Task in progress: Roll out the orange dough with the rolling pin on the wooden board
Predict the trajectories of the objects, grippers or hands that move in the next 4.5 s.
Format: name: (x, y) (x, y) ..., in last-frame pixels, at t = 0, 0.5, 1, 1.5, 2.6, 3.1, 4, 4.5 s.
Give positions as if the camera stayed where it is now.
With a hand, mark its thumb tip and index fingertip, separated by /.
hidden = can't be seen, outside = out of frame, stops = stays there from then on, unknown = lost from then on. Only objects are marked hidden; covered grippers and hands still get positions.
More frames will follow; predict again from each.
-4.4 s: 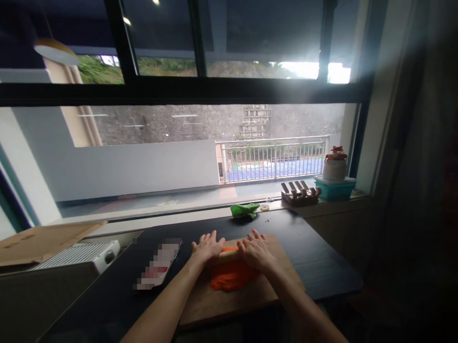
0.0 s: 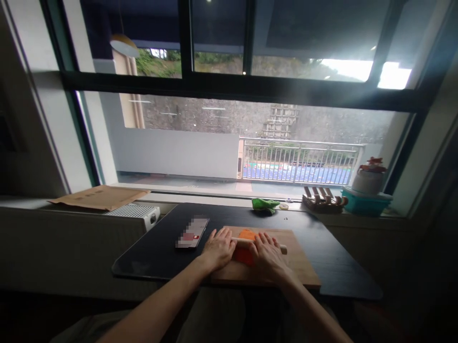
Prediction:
wooden rolling pin: (250, 245) (251, 233) (251, 241) (250, 232) (251, 238) (250, 240) (251, 241) (250, 253)
left hand: (235, 241)/(232, 233) (243, 227)/(240, 221) (239, 236)/(237, 228) (245, 225)/(240, 221) (244, 225)/(240, 216) (244, 224)/(240, 218) (246, 228)/(241, 220) (246, 237)/(240, 229)

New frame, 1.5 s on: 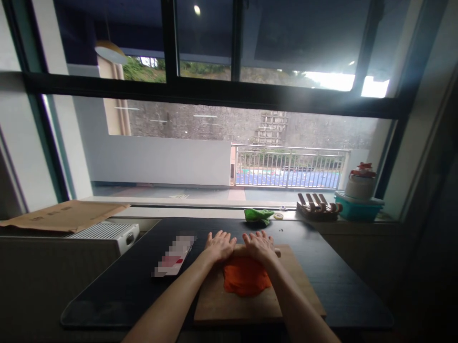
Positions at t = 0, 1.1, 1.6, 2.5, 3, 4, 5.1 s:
wooden rolling pin: (243, 251) (245, 258) (244, 259) (245, 261) (244, 278) (245, 275) (248, 265)
left hand: (237, 242)/(232, 237) (237, 242)/(232, 231) (237, 240)/(233, 233) (239, 245)/(234, 236) (238, 258)/(232, 247) (239, 257)/(234, 247) (244, 244)/(237, 235)
right hand: (246, 237)/(248, 240) (245, 248)/(246, 249) (251, 235)/(253, 235) (253, 241)/(254, 243) (252, 263)/(252, 261) (251, 263)/(250, 260) (256, 251)/(256, 248)

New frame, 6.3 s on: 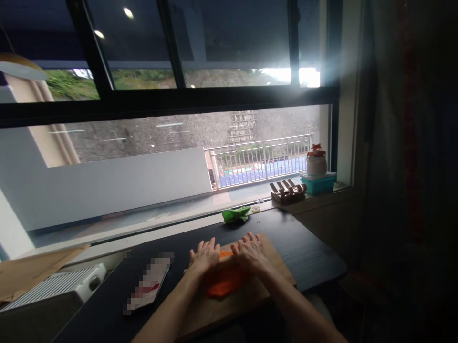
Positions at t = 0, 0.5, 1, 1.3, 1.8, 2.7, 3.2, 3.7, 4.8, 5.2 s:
wooden rolling pin: (226, 261) (226, 263) (225, 260) (229, 270) (225, 256) (229, 260) (230, 264) (229, 258) (230, 266) (230, 260)
left hand: (217, 245)/(215, 240) (219, 246)/(215, 240) (218, 241)/(214, 238) (218, 260)/(216, 250) (217, 240)/(210, 234) (225, 244)/(228, 237) (226, 250)/(225, 243) (232, 238)/(232, 233) (227, 251)/(227, 242) (233, 238)/(229, 231)
right hand: (233, 245)/(237, 248) (232, 246)/(237, 245) (230, 242)/(234, 244) (235, 261)/(239, 250) (230, 239)/(233, 244) (244, 254)/(242, 253) (240, 269)/(241, 253) (239, 248)/(241, 249) (232, 274)/(239, 254) (238, 256)/(242, 244)

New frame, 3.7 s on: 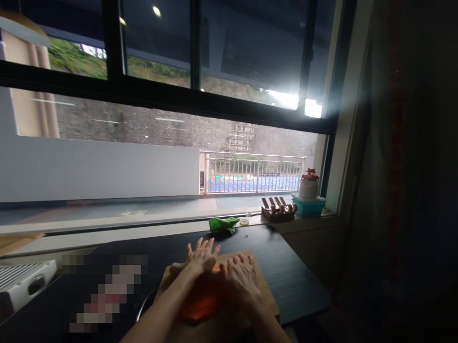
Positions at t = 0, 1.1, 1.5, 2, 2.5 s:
wooden rolling pin: (211, 274) (211, 285) (211, 277) (209, 284) (217, 268)
left hand: (218, 252)/(218, 246) (210, 267)/(211, 255) (219, 252)/(216, 243) (210, 265)/(212, 253) (221, 250)/(218, 238)
right hand: (224, 265)/(226, 266) (213, 296)/(223, 271) (222, 274)/(228, 261) (214, 297)/(224, 272) (226, 266)/(232, 260)

